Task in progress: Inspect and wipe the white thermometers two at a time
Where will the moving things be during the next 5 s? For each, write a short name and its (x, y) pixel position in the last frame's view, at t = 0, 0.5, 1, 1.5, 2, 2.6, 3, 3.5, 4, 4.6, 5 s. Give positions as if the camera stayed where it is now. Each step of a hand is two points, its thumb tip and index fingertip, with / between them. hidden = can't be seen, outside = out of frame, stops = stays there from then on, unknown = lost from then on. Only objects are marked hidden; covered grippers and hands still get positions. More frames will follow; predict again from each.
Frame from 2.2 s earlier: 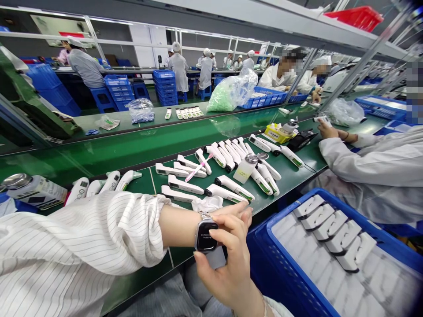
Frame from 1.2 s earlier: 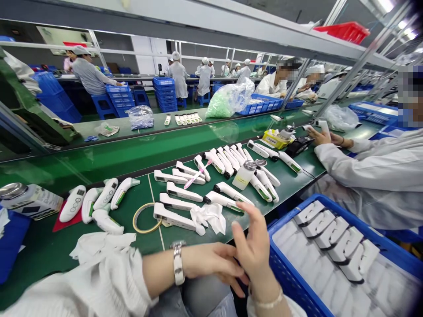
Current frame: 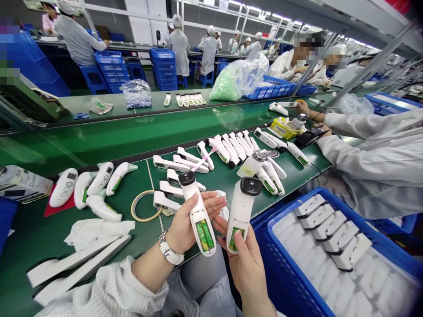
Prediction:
white thermometer with black tip: (198, 216) (197, 222) (196, 224) (182, 223) (173, 221) (166, 223) (166, 220) (168, 221) (167, 221) (179, 223) (179, 221)
white thermometer with black tip: (241, 214) (218, 220) (219, 223) (201, 225) (190, 224) (183, 225) (182, 214) (184, 216) (184, 223) (212, 215) (218, 214)
white wiping cloth: (221, 204) (219, 204) (217, 204) (215, 205) (236, 182) (247, 163) (189, 206) (205, 199) (218, 194) (234, 194) (234, 194)
left hand: (200, 192)/(216, 193) (198, 204)/(224, 199) (199, 213)/(225, 201) (187, 206)/(208, 204) (175, 204)/(195, 195) (169, 204)/(192, 192) (173, 206)/(190, 191) (174, 206)/(193, 192) (170, 205)/(198, 194) (188, 214)/(198, 196) (175, 198)/(194, 193)
right hand: (237, 230)/(231, 216) (224, 240)/(215, 220) (225, 239)/(215, 221) (229, 216)/(218, 211) (251, 177)/(246, 171) (249, 164)/(250, 160) (196, 210)/(190, 204) (206, 199)/(205, 195) (222, 200)/(220, 184) (209, 230)/(207, 222) (229, 222)/(218, 209)

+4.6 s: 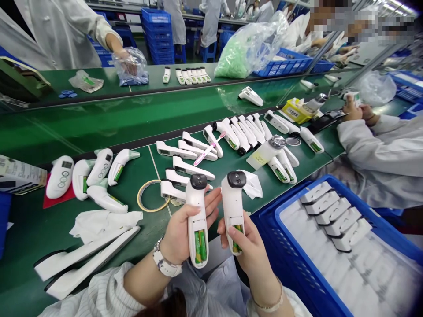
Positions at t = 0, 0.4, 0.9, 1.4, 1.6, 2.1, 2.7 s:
white thermometer with black tip: (197, 220) (194, 216) (196, 218) (203, 217) (207, 218) (207, 213) (211, 215)
left hand: (203, 208)/(212, 188) (188, 190)/(207, 184) (195, 194)/(211, 189) (190, 189)/(212, 196) (192, 192)/(210, 200) (205, 199)/(213, 197) (202, 195)/(218, 191)
right hand: (228, 224)/(223, 215) (249, 217)/(234, 202) (235, 235)/(242, 205) (227, 240)/(238, 208) (223, 240)/(238, 205) (224, 232)/(234, 210) (218, 230)/(228, 203)

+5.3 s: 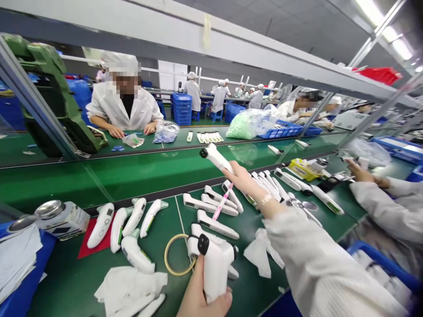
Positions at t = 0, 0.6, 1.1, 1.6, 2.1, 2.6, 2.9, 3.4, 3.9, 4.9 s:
white thermometer with black tip: (211, 269) outside outside (238, 314) outside outside (242, 315) outside (225, 308) (217, 297)
white thermometer with black tip: (225, 267) outside outside outside outside outside outside outside outside (231, 308)
white wiping cloth: (261, 253) hidden hidden (270, 238) (252, 291) (263, 248) (263, 248) (249, 242) (288, 240) (287, 227)
white thermometer with black tip: (217, 158) (264, 252) (263, 249) stops
white thermometer with black tip: (223, 161) (272, 238) (277, 230) (280, 233) stops
left hand: (231, 292)/(207, 254) (241, 286)/(272, 305) (243, 290)/(279, 306) (233, 268)/(261, 283) (238, 284)/(247, 286) (247, 287)/outside (235, 274)/(270, 296) (230, 275)/(260, 290) (226, 270)/(245, 277) (213, 261)/(236, 266)
right hand: (224, 171)/(226, 169) (271, 265)/(275, 251) (279, 250)/(273, 240) (281, 243)/(273, 233) outside (274, 247)/(265, 230) outside/(249, 285) (251, 251)/(251, 234) (305, 229)/(297, 222) (292, 232)/(284, 222)

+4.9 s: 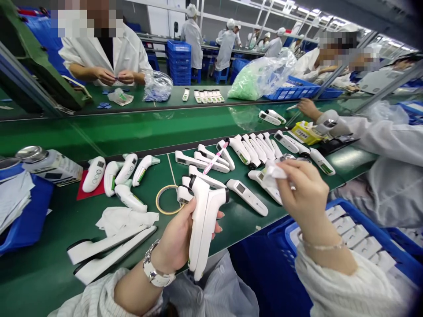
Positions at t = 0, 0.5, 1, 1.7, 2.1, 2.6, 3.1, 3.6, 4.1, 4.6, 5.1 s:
white thermometer with black tip: (198, 224) (196, 219) (198, 219) (193, 216) (195, 218) (201, 216) (208, 216) (210, 217) (201, 218) (197, 223) (198, 222)
white thermometer with black tip: (209, 231) (209, 219) (212, 216) (203, 223) (205, 225) (219, 219) (224, 215) (226, 217) (240, 214) (223, 213) (224, 216)
white wiping cloth: (274, 173) (197, 256) (201, 244) (229, 221) (240, 211) stops
left hand: (197, 199)/(218, 204) (196, 198)/(216, 203) (198, 198)/(218, 209) (189, 194)/(216, 209) (192, 196)/(219, 211) (205, 203)/(207, 193) (205, 205)/(213, 195) (207, 206)/(214, 196) (207, 210)/(204, 190) (193, 198)/(199, 188) (194, 198)/(196, 187)
right hand: (278, 177)/(272, 168) (213, 230)/(202, 228) (216, 224)/(203, 222) outside (228, 237)/(225, 207) (212, 235)/(211, 215) (217, 229)/(217, 213) (224, 225)/(222, 207) (233, 226)/(233, 211) (214, 238)/(228, 208) (217, 236)/(228, 208)

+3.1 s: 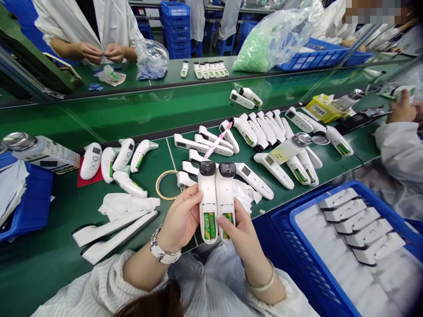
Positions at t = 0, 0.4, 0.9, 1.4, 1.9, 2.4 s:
white thermometer with black tip: (208, 202) (210, 202) (200, 205) (196, 209) (197, 207) (202, 210)
white thermometer with black tip: (226, 200) (228, 202) (243, 199) (224, 198) (225, 201) (227, 194)
left hand: (205, 191)/(213, 180) (207, 191)/(215, 181) (206, 195)/(204, 174) (191, 183)/(199, 172) (192, 183)/(196, 172) (197, 187)/(197, 173)
right hand: (218, 214)/(219, 198) (226, 211)/(224, 192) (235, 211)/(235, 196) (215, 223)/(230, 193) (218, 221)/(230, 193) (214, 210)/(215, 197)

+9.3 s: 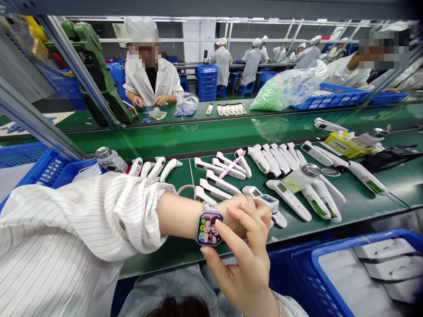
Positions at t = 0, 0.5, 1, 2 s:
white thermometer with black tip: (266, 204) (266, 204) (266, 204) (250, 213)
right hand: (212, 240)/(214, 226) (212, 241)/(218, 225) (230, 257)/(233, 246) (286, 226)/(264, 222)

